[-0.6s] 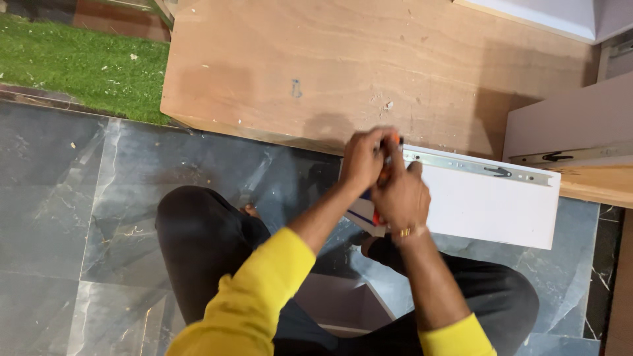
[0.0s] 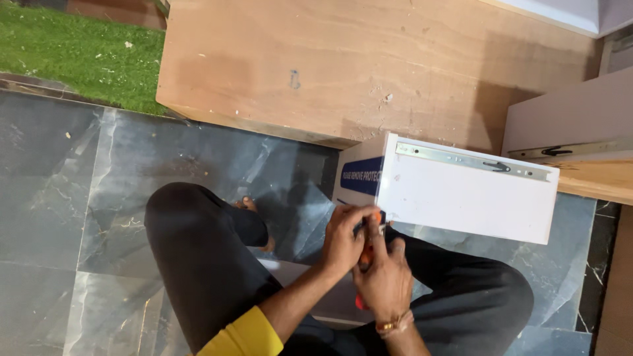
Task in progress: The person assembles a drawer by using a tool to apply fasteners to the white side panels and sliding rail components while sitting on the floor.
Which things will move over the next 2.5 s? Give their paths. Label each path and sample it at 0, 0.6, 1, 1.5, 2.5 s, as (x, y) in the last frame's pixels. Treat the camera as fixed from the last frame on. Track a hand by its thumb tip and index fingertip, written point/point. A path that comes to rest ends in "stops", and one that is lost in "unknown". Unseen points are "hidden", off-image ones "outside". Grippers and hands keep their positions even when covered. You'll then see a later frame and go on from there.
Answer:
hand plane with orange handles: (370, 252) (392, 127) (474, 229) (467, 277) (431, 267)
left hand: (366, 225)/(374, 207) (395, 106)/(397, 84) (384, 191)/(370, 169) (374, 203)/(367, 185) (377, 257)/(366, 227)
right hand: (357, 258)/(374, 212) (381, 137)/(399, 94) (466, 226)/(498, 193) (468, 276)/(490, 243) (424, 272)/(457, 238)

